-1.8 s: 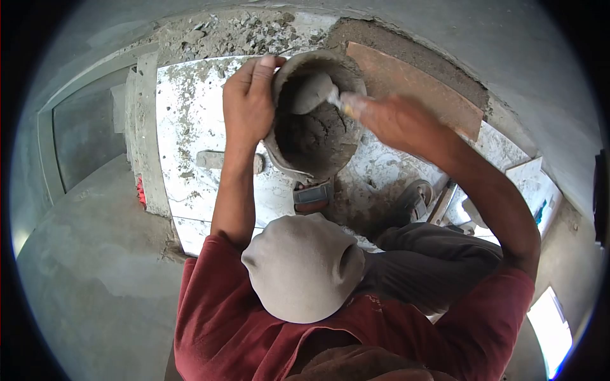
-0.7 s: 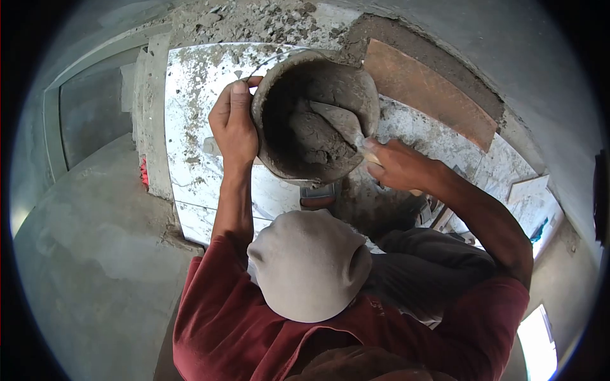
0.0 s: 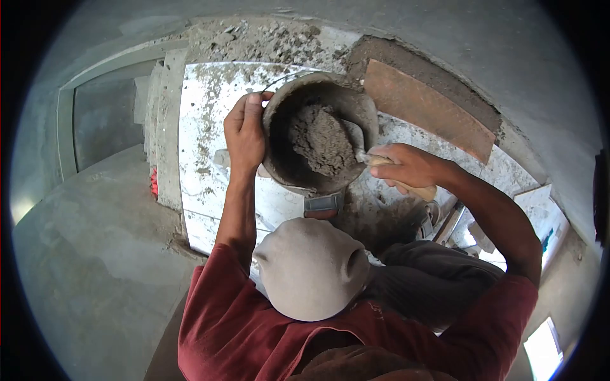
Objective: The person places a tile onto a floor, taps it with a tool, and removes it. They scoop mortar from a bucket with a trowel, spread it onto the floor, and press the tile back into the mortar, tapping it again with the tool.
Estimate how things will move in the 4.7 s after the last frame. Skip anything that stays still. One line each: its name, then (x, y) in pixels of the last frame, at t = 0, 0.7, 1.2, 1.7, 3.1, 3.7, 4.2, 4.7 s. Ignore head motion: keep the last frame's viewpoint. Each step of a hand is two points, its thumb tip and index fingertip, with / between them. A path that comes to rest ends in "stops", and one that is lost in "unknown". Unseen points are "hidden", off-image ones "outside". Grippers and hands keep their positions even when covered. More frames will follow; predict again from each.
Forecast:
mortar-caked gray bucket: (319, 132) (342, 132) (355, 130) (344, 129) (332, 126) (331, 144) (325, 152) (330, 146)
wooden-handled trowel: (360, 152) (501, 178) (478, 175) (372, 93) (354, 93) (376, 134) (366, 169) (361, 166)
left hand: (255, 93)/(271, 96) (284, 78)/(295, 81) (315, 76)/(315, 74) (292, 70)/(303, 77) (272, 74)/(288, 81) (280, 108)/(295, 109) (268, 131)/(282, 129) (272, 121)/(286, 121)
right hand: (374, 171)/(376, 171) (504, 188)/(494, 183) (477, 204)/(473, 194) (402, 120)/(396, 102) (380, 123)/(374, 104) (389, 147)/(395, 135) (382, 193)/(383, 178) (377, 186)/(375, 176)

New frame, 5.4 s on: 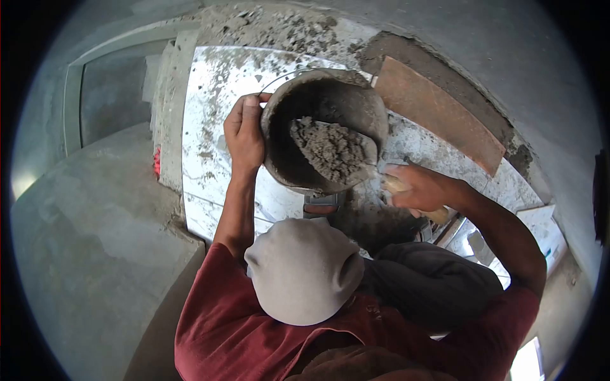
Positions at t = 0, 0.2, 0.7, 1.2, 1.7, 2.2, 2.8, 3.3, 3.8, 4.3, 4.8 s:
mortar-caked gray bucket: (324, 130) (327, 129) (339, 133) (355, 129) (350, 137) (365, 140) (373, 143) (366, 147) (363, 164) (354, 154) (358, 140)
wooden-handled trowel: (370, 167) (421, 177) (535, 189) (435, 158) (371, 148) (378, 142) (393, 130) (379, 158) (389, 167) (359, 180) (433, 196)
left hand: (250, 94)/(269, 97) (257, 96)/(270, 92) (269, 86)/(286, 88) (301, 66)/(310, 73) (303, 77)/(314, 86) (327, 77)/(333, 84) (342, 80)/(344, 88) (322, 97)/(332, 102) (336, 132)/(342, 130) (300, 115)/(313, 118) (299, 90)/(312, 94)
right hand: (395, 200)/(386, 179) (433, 212)/(428, 197) (535, 188)/(530, 188) (451, 194)/(450, 174) (391, 168)/(396, 161) (388, 163)/(389, 155) (406, 156)/(406, 146) (394, 176)/(393, 169) (409, 187)/(410, 184) (380, 203)/(371, 189) (438, 229)/(434, 212)

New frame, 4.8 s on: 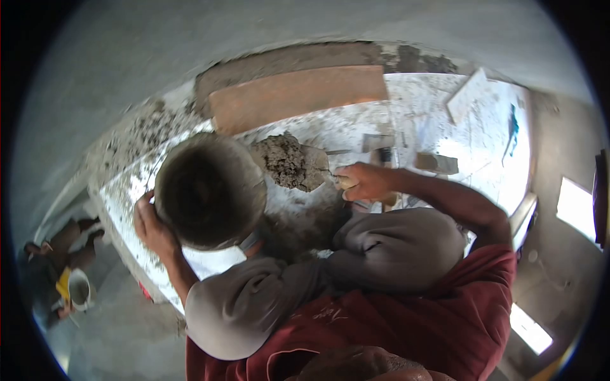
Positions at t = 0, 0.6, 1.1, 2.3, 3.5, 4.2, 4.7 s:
mortar-caked gray bucket: (210, 191) (213, 190) (204, 191) (206, 192) (217, 188) (209, 176) (217, 174)
wooden-handled trowel: (324, 172) (404, 102) (265, 155) (204, 180) (253, 178) (294, 173) (426, 106)
left hand: (140, 200)/(155, 190) (137, 196)/(150, 187) (140, 177)/(155, 173) (142, 164)/(156, 164) (157, 169)/(172, 166) (148, 160)/(152, 151) (144, 148)/(158, 147)
right hand: (350, 196)/(340, 183) (408, 102)/(400, 108) (310, 165)/(292, 154) (250, 174)/(224, 159) (275, 184)/(267, 171) (326, 181)/(310, 188) (433, 115)/(419, 106)

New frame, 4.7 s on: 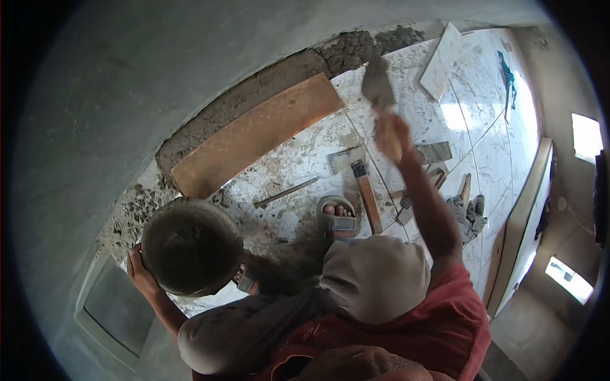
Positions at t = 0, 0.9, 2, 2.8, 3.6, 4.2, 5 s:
mortar-caked gray bucket: (192, 247) (184, 266) (182, 263) (182, 257) (184, 256) (185, 254) (189, 264)
wooden-handled trowel: (382, 103) (206, 242) (217, 270) (204, 232) (197, 229) (204, 219) (227, 267)
left hand: (131, 248)/(142, 241) (135, 254)/(147, 247) (133, 246)/(145, 239) (130, 244)/(142, 236) (134, 239)/(146, 231) (134, 239)/(146, 232) (141, 257)/(152, 248)
right hand: (393, 111)/(375, 106) (237, 242)/(218, 231) (236, 252)/(217, 257) (224, 237)/(215, 221) (216, 235)/(211, 221) (225, 229)/(221, 212) (236, 260)/(246, 270)

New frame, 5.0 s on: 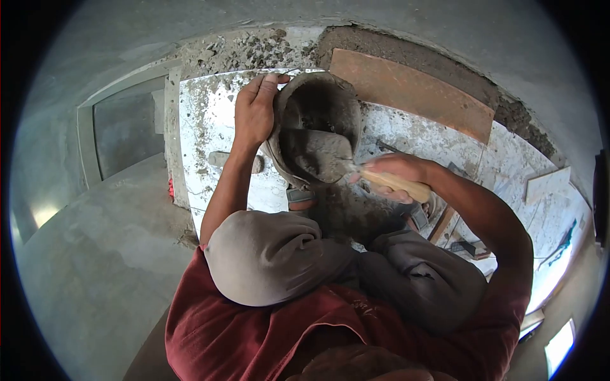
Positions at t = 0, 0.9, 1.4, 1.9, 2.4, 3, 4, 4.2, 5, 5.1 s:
mortar-caked gray bucket: (315, 129) (306, 123) (308, 128) (311, 123) (322, 131) (324, 133) (300, 137) (285, 141) (204, 123) (203, 125)
wooden-handled trowel: (345, 165) (529, 161) (377, 143) (358, 129) (350, 152) (374, 133) (439, 160) (536, 185) (520, 162) (529, 165)
left hand: (273, 74)/(287, 80) (255, 70)/(269, 72) (268, 69)/(281, 74) (262, 68)/(278, 75) (288, 76)/(298, 82) (300, 75)/(308, 82) (245, 91)/(258, 94) (217, 113)/(232, 111) (187, 157)/(183, 157) (185, 160)/(185, 161)
right hand: (369, 167)/(356, 184) (532, 167)/(526, 159) (396, 177)/(395, 152) (381, 166)/(377, 136) (371, 177)/(365, 151) (398, 167)/(392, 142) (458, 191)/(435, 173) (524, 195)/(523, 184) (516, 179)/(519, 172) (530, 179)/(529, 174)

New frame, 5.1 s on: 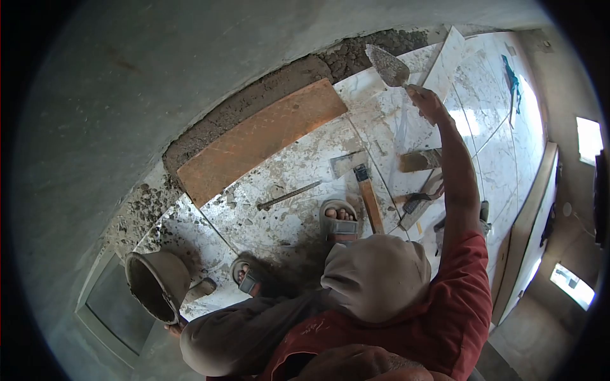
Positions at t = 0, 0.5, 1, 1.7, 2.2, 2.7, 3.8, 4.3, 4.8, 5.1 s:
mortar-caked gray bucket: (158, 285) (162, 288) (172, 279) (172, 279) (172, 279) (172, 279) hidden hidden hidden hidden
wooden-handled trowel: (400, 80) (391, 87) (427, 84) (386, 132) (391, 146) (448, 237) (358, 325) (385, 298) (443, 189) (448, 157)
bucket of smooth wet cement: hidden hidden hidden hidden hidden hidden (344, 347) (367, 327) (427, 251) (442, 223)
left hand: (166, 315)/(168, 315) (170, 322)/(171, 323) (109, 297)/(107, 283) (234, 218)/(233, 199) (257, 239)/(272, 225) (280, 221)/(291, 204) (317, 211)/(319, 200) (316, 208)/(316, 197) stops
right hand: (412, 91)/(410, 85) (411, 99)/(406, 94) (419, 85)/(417, 90) (378, 155)/(379, 151) (378, 172)/(385, 166) (433, 254)/(440, 250) (349, 340)/(357, 334) (379, 316)/(385, 310) (443, 215)/(447, 206) (453, 179)/(453, 168)

